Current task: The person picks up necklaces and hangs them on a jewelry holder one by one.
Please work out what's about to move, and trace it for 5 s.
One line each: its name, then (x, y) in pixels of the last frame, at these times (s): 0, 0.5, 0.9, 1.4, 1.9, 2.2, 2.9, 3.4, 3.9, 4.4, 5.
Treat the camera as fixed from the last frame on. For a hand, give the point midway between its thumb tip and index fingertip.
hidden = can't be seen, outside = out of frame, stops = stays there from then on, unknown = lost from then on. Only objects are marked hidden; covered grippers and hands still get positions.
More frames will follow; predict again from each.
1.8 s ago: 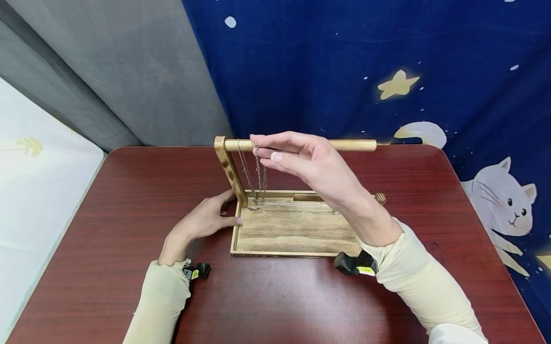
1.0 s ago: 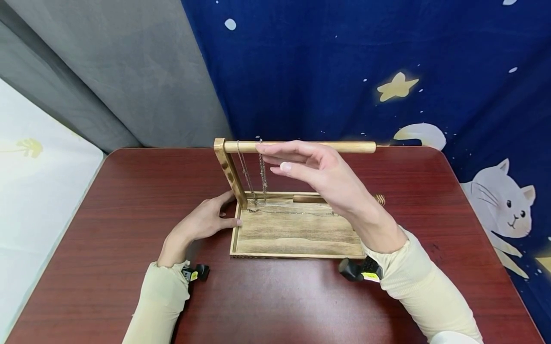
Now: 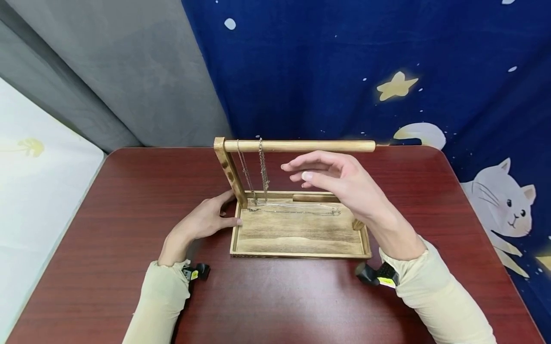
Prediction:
right hand: (290, 170) (303, 175) (312, 178) (325, 183) (330, 186) (334, 192) (334, 203) (330, 213) (325, 222) (320, 224) (315, 224)

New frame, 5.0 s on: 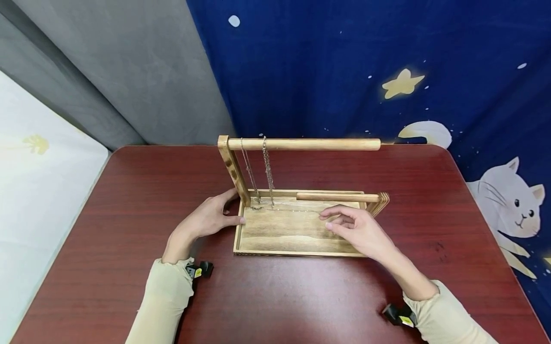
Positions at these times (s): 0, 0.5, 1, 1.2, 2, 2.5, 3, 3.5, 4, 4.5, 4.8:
right hand: (318, 222) (313, 216) (313, 212) (312, 211) (312, 211) (311, 212) (311, 216) (313, 216) (316, 215) (309, 215) (305, 213)

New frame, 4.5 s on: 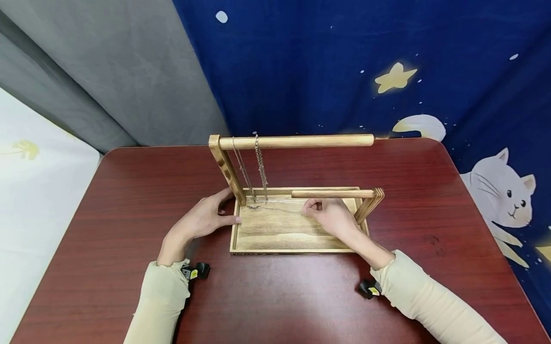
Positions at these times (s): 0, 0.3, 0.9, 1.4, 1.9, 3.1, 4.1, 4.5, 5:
thin necklace with small pendant: (292, 211) (291, 211) (290, 215) (290, 210) (290, 211) (293, 215) (304, 222) (306, 226) (308, 227)
right hand: (304, 212) (300, 211) (299, 207) (296, 204) (295, 207) (299, 213) (304, 220) (304, 223) (309, 223)

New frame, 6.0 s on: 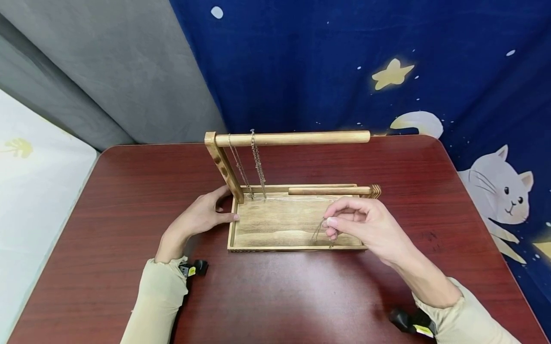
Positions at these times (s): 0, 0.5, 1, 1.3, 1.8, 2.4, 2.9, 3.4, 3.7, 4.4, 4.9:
thin necklace with small pendant: (320, 227) (329, 229) (353, 220) (366, 219) (375, 213) (385, 204) (394, 192) (392, 171) (384, 166) (370, 156) (362, 152)
right hand: (322, 221) (333, 222) (353, 214) (368, 209) (386, 203) (402, 194) (414, 178) (409, 161) (401, 153) (387, 138) (377, 133)

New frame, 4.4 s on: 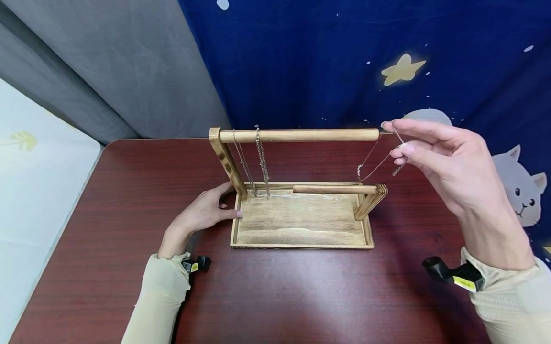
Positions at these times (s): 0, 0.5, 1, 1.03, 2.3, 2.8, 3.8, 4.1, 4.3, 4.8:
thin necklace with small pendant: (378, 155) (370, 151) (356, 149) (354, 149) (328, 150) (315, 152) (293, 154) (286, 153) (284, 155) (279, 156)
right hand: (396, 136) (386, 131) (374, 127) (372, 127) (332, 135) (319, 134) (292, 139) (286, 137) (283, 139) (275, 147)

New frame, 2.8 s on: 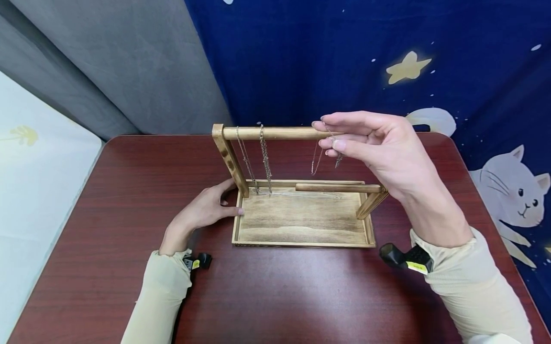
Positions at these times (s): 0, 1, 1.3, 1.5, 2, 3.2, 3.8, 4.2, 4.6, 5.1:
thin necklace with small pendant: (320, 150) (298, 152) (290, 151) (288, 153) (283, 153) (286, 156) (281, 158) stops
right hand: (324, 132) (296, 136) (290, 134) (287, 136) (279, 144) (286, 164) (279, 159) (278, 159) (283, 165) (291, 170)

